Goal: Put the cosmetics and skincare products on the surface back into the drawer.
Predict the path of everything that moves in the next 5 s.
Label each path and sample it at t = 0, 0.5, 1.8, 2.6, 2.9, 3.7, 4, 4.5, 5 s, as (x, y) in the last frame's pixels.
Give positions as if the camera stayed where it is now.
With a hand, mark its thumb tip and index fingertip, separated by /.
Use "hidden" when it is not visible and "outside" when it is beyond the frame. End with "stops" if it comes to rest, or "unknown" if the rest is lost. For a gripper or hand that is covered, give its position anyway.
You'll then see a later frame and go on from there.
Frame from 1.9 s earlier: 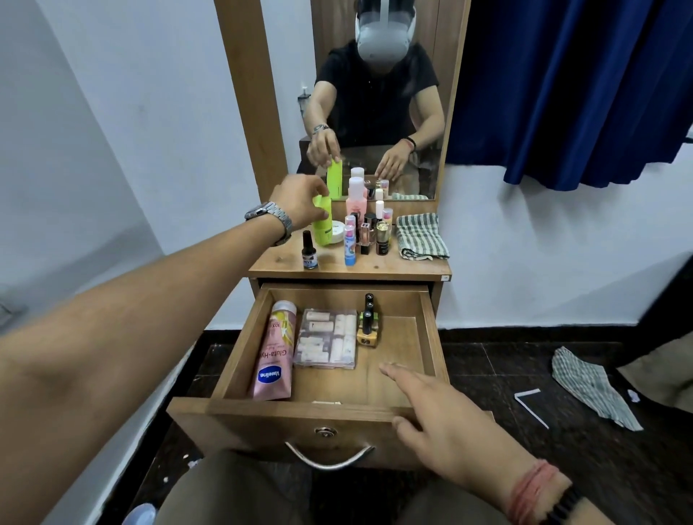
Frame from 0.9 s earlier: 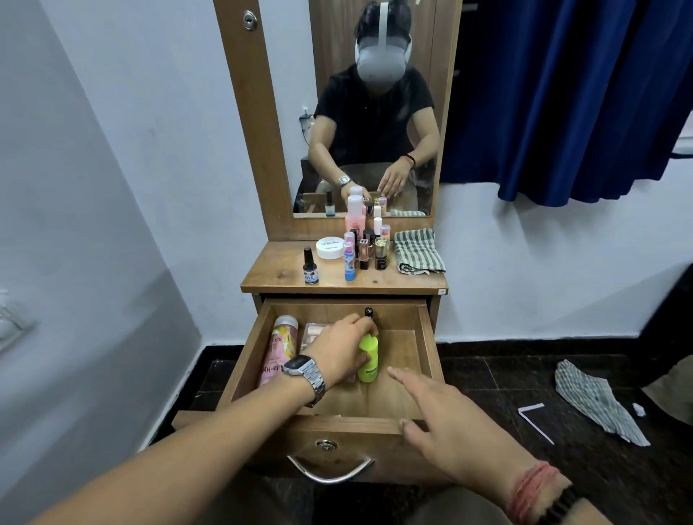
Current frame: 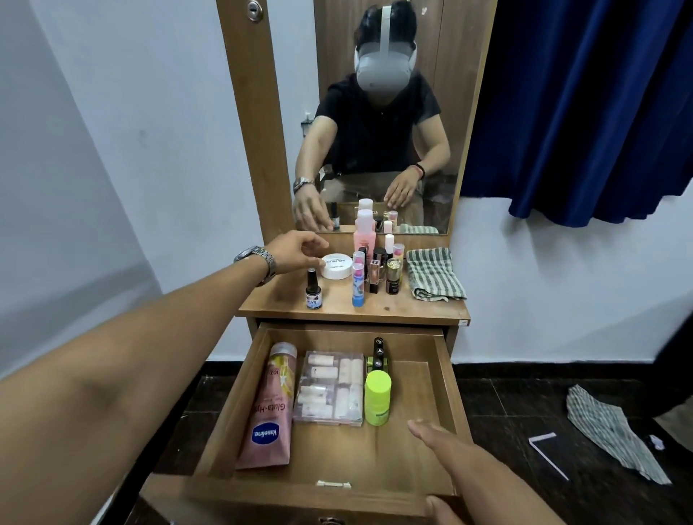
round white jar: (336, 265) (306, 250) (332, 369) (325, 367) stops
black nail polish with blue label: (313, 289) (313, 289) (313, 289) (313, 289) (314, 292) (309, 425) (303, 425) stops
left hand: (325, 266)/(327, 249) (318, 260)/(307, 238) (321, 381)/(331, 361) (327, 283)/(327, 250) (320, 288)/(323, 272) (309, 422)/(315, 413) (304, 420)/(311, 412) (349, 290)/(349, 282) (367, 217)/(375, 197)

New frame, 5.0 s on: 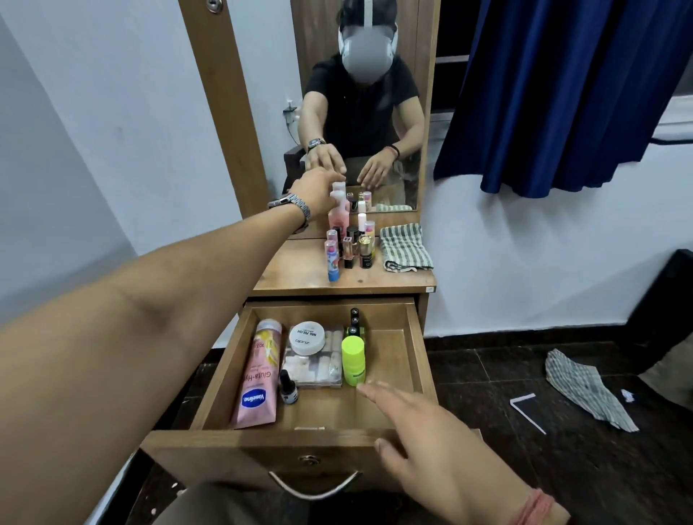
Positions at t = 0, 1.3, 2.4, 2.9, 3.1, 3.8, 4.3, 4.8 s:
pink bottle with white cap: (339, 212) (318, 364) (310, 377) (310, 383) stops
dark maroon nail polish with black cap: hidden hidden hidden (338, 240) (337, 238) (279, 238) (344, 385) (335, 391)
left hand: (338, 197)/(345, 178) (314, 356)/(325, 341) (317, 355)/(317, 330) (318, 210)/(339, 205) (327, 230)/(340, 227) (270, 228)/(272, 219) (347, 376)/(339, 362) (339, 379)/(337, 364)
right hand: (368, 432)/(346, 368) (378, 431)/(358, 375) (373, 434)/(351, 376) (366, 436)/(341, 374) (364, 440)/(340, 378) (378, 431)/(356, 373) (392, 420)/(369, 365) (386, 422)/(367, 366)

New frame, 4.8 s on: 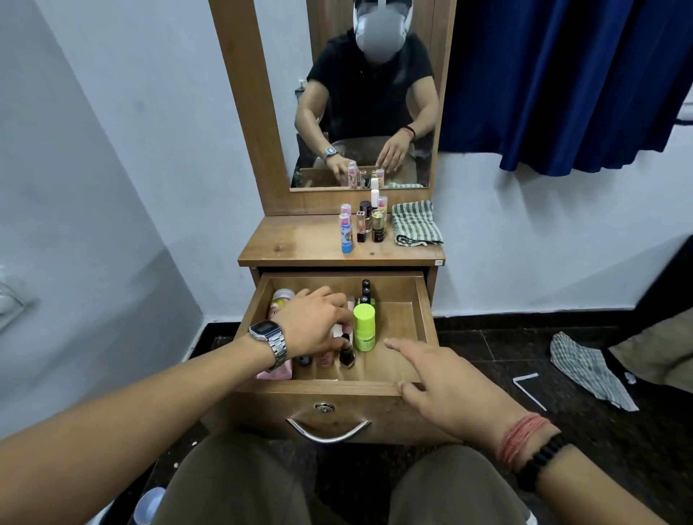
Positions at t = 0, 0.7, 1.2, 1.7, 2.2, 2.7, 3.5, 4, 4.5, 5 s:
pink bottle with white cap: (325, 357) (318, 337) (350, 361) (331, 375) stops
clear glitter nail polish with black cap: (366, 211) (366, 211) (366, 211) (366, 211) (366, 211) (366, 211) (353, 203) (341, 195) (324, 346) (325, 348)
left hand: (351, 341)/(349, 328) (319, 336)/(319, 319) (317, 333)/(319, 330) (289, 329)/(290, 336) (301, 333)/(301, 337) (339, 231)/(339, 232) (375, 209)/(365, 203) (344, 187)/(336, 177) (328, 342)/(333, 330) (329, 343)/(336, 332)
right hand: (395, 375)/(378, 327) (396, 377)/(378, 328) (364, 358)/(363, 361) (351, 376)/(358, 379) (331, 377)/(356, 374) (355, 362)/(370, 360) (385, 378)/(389, 349) (386, 384)/(387, 354) (379, 382)/(384, 359) (376, 382)/(380, 358)

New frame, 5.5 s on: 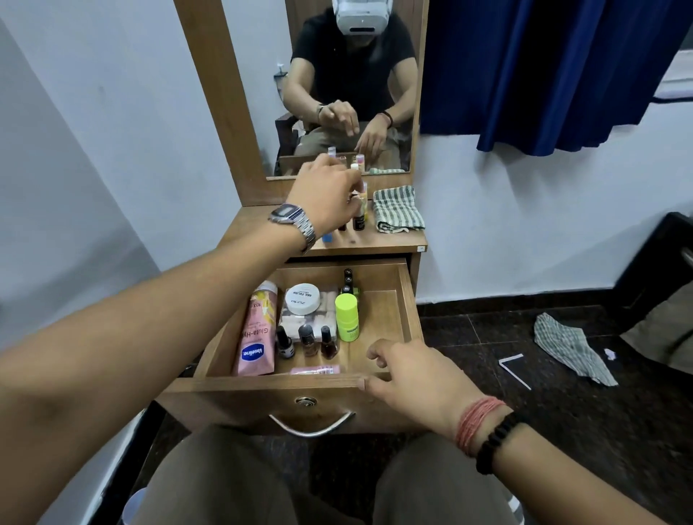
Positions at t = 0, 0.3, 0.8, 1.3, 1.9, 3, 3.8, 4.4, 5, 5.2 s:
nail polish with gold cap: (358, 215) (360, 217) (359, 273) (357, 344) (350, 344) stops
blue lip balm tube: (327, 236) (327, 236) (327, 236) (327, 236) (327, 236) (327, 221) (372, 287) stops
left hand: (359, 195)/(358, 187) (363, 201)/(356, 197) (375, 193)/(375, 186) (352, 344)/(362, 331) (344, 336)/(359, 327) (321, 210)/(324, 200) (368, 270)/(371, 270) (373, 244)/(370, 243) (313, 197)/(318, 193) (329, 187)/(332, 179)

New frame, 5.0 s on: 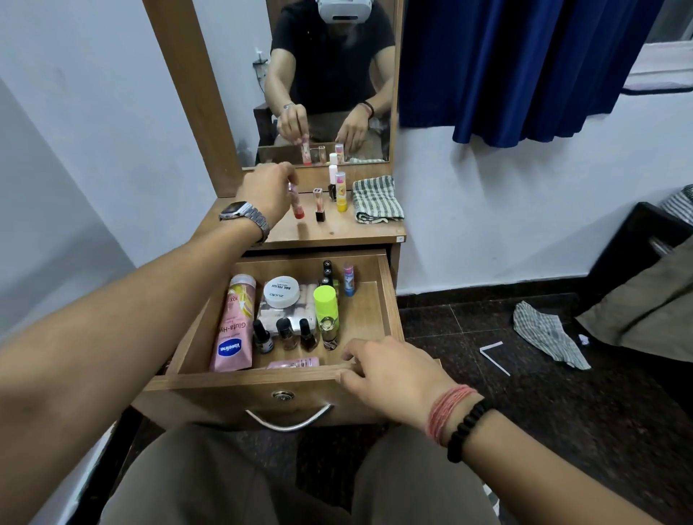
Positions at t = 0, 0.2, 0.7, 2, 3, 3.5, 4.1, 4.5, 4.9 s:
pink and red lip balm tube: (296, 201) (309, 191) (370, 267) (368, 273) stops
lipstick with clear cap and black base: (318, 206) (318, 206) (318, 206) hidden (369, 288) (367, 299) (369, 294) stops
yellow lip balm tube: (341, 193) (341, 193) (341, 193) (341, 193) (341, 193) (341, 193) (342, 195) (343, 196) (353, 240)
left hand: (289, 187)/(294, 182) (304, 176)/(307, 167) (364, 250)/(370, 248) (341, 208)/(347, 190) (365, 280)/(369, 274) (356, 278)/(365, 285) (349, 189)/(358, 168) (335, 181)/(343, 180) (351, 224)/(355, 219)

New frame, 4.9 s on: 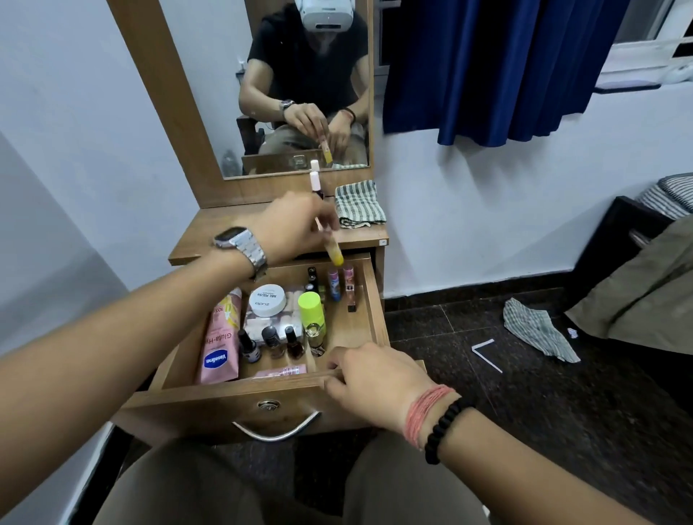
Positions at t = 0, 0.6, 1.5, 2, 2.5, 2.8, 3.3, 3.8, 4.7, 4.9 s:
yellow lip balm tube: (331, 246) (336, 298) stops
dark nail polish with white cap: (313, 187) (313, 187) (319, 192) (312, 193) (316, 202) (340, 268) (347, 316) (347, 317) (335, 315) (335, 315)
left hand: (331, 230)/(335, 225) (335, 280)/(345, 272) (313, 176)/(320, 160) (305, 180)/(310, 174) (317, 187)/(314, 182) (341, 251)/(337, 244) (354, 303)/(351, 294) (347, 302)/(348, 297) (201, 400)/(221, 374) (194, 402)/(198, 337)
right hand: (318, 367)/(324, 359) (319, 366)/(327, 360) (319, 365)/(333, 367) (318, 367)/(331, 367) (319, 366)/(333, 365) (319, 367)/(331, 366) (321, 368)/(338, 366) (322, 367)/(336, 368) (330, 393)/(318, 376) (338, 391)/(307, 360)

